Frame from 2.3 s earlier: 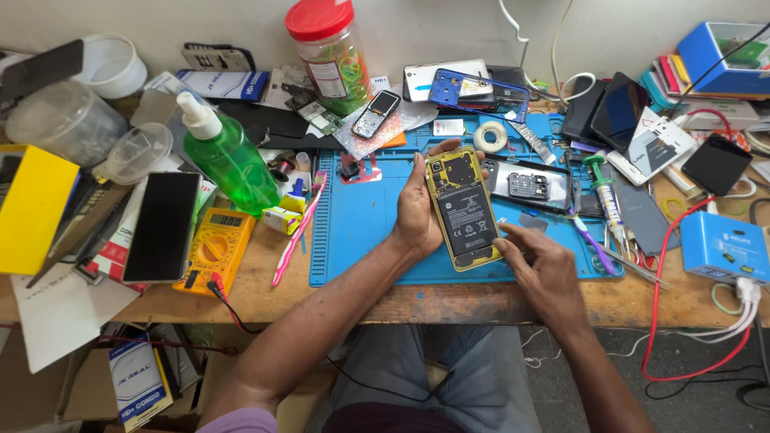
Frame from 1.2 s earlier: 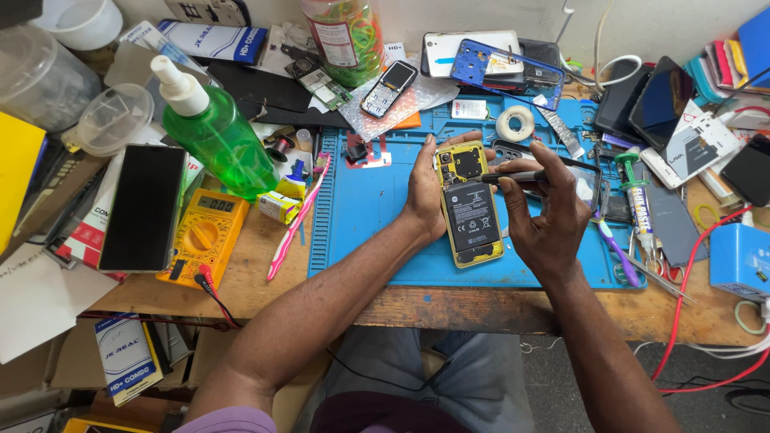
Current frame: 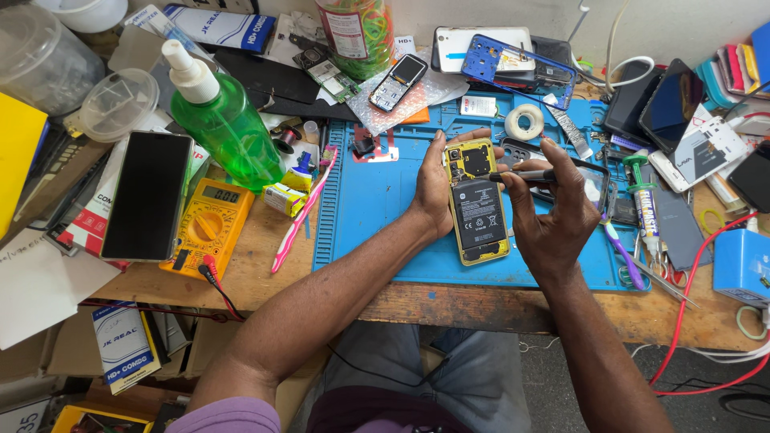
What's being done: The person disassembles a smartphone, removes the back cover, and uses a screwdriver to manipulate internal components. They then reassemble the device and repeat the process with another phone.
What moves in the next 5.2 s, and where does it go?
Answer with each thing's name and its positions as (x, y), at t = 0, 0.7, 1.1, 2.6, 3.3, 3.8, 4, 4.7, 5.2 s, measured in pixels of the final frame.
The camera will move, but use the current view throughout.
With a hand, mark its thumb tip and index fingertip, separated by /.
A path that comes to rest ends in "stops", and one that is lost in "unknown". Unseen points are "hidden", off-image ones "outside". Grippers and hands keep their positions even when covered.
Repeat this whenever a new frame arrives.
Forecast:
black and silver precision screwdriver: (520, 177) (519, 177) (516, 164) (495, 163) (520, 150) (662, 142) (655, 156) (690, 153) (674, 157)
right hand: (506, 175)/(545, 143) (499, 174)/(538, 146) (498, 169)/(516, 134) (499, 173)/(477, 152) (493, 166)/(548, 118) (617, 151)/(683, 120) (618, 163)/(660, 136) (635, 162)/(664, 148) (603, 181)/(652, 153)

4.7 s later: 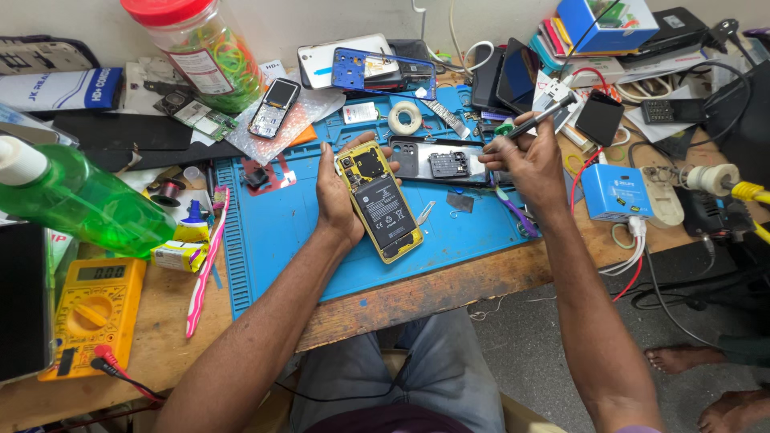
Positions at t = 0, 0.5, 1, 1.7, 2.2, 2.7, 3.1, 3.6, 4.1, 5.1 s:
black and silver precision screwdriver: (535, 121) (526, 127) (523, 130) (461, 130) (403, 131) (399, 135) (389, 132) (384, 137) (382, 134) (390, 139)
right hand: (500, 138)/(517, 122) (482, 160)/(510, 128) (488, 151)/(511, 127) (486, 124)/(497, 111) (383, 149)/(434, 84) (380, 149)/(412, 107) (371, 149)/(388, 98) (382, 129)/(370, 113) (369, 157)/(364, 118) (399, 141)/(399, 133)

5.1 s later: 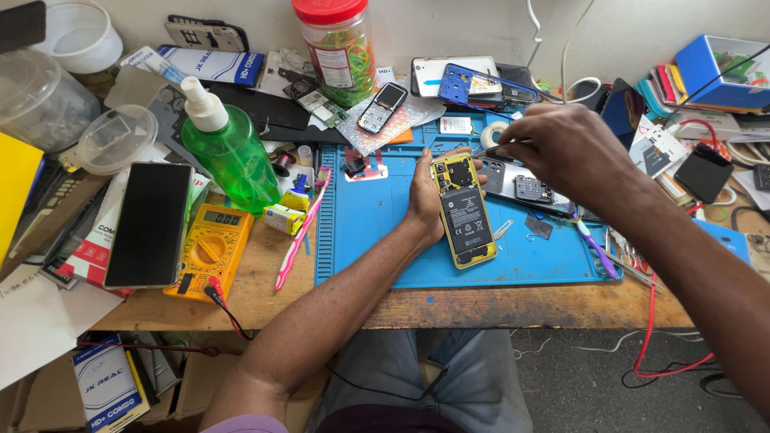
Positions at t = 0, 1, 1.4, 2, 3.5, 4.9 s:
black and silver precision screwdriver: (493, 149) (456, 160) (450, 162) (571, 166) (476, 163) (470, 157)
right hand: (503, 153)/(503, 145) (462, 162)/(459, 142) (467, 172)/(453, 135) (562, 181)/(567, 154) (486, 173)/(489, 171) (464, 173)/(431, 140)

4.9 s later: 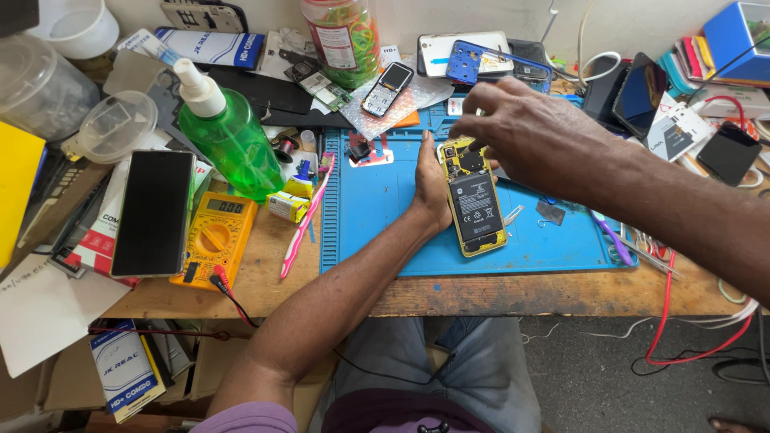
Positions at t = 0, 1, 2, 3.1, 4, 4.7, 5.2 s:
yellow smartphone with exposed battery: (472, 197) (472, 200) (466, 197) (467, 199) (467, 198) (455, 180) (455, 171)
black and silver precision screwdriver: (476, 143) (483, 146) (649, 172) (615, 216) (605, 185) hidden hidden
left hand: (425, 132)/(483, 136) (425, 137)/(477, 139) (423, 133)/(475, 131) (427, 134)/(477, 133) (427, 133)/(477, 133) (414, 116)/(463, 113) (403, 115)/(456, 100)
right hand: (470, 160)/(434, 125) (483, 150)/(457, 134) (639, 190)/(642, 170) (626, 244)/(584, 189) (588, 185)/(582, 176) (566, 227)/(546, 205) (513, 221)/(527, 186)

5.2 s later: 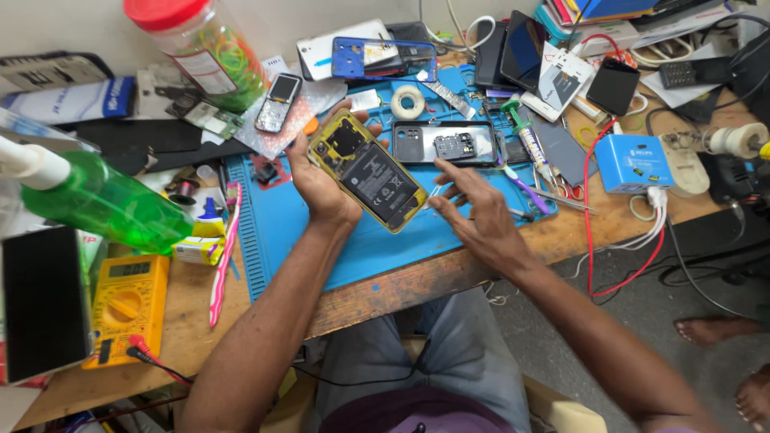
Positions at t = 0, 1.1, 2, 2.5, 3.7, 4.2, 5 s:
yellow smartphone with exposed battery: (367, 171) (362, 144) (370, 156) (371, 158) (370, 158) (372, 159) (387, 165)
blue plastic pry pick: hidden hidden (465, 173) (421, 198) (421, 191) (419, 187) (412, 150)
left hand: (297, 131)/(346, 102) (336, 135)/(373, 125) (363, 138)/(366, 137) (377, 145)/(359, 139) (386, 149)/(359, 139) (387, 150)/(361, 142) (397, 158)/(376, 149)
right hand: (435, 203)/(440, 166) (486, 169)/(486, 163) (465, 185)/(460, 164) (421, 203)/(426, 190) (420, 195)/(428, 185) (418, 192)/(425, 184) (410, 155)/(419, 149)

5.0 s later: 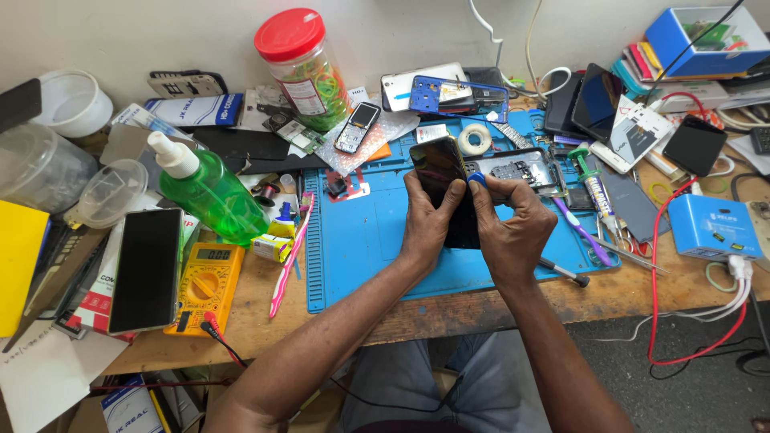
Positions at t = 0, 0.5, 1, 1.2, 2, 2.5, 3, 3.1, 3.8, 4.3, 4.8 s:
yellow smartphone with exposed battery: (448, 190) (455, 196) (464, 199) (468, 201) (486, 202) (490, 201) (489, 198) (489, 198) (484, 200) (483, 206) (464, 223)
blue plastic pry pick: (476, 179) (489, 162) (508, 167) (518, 170) (523, 179) (503, 175) (499, 171) (500, 171) (485, 171) (525, 187) (531, 217)
left hand: (461, 185)/(438, 173) (475, 197)/(443, 176) (486, 205)/(451, 178) (490, 207)/(461, 176) (500, 223)/(468, 185) (502, 223)/(472, 186) (501, 221)/(471, 185) (501, 220)/(471, 184) (501, 222)/(466, 176) (471, 225)/(468, 191) (468, 233)/(479, 207)
right hand: (474, 184)/(484, 179) (485, 165)/(494, 165) (505, 172)/(515, 171) (515, 176)/(526, 175) (534, 185)/(534, 170) (513, 181)/(514, 168) (507, 180)/(512, 167) (509, 178)/(515, 166) (495, 179)/(497, 171) (524, 192)/(539, 190) (528, 221)/(543, 221)

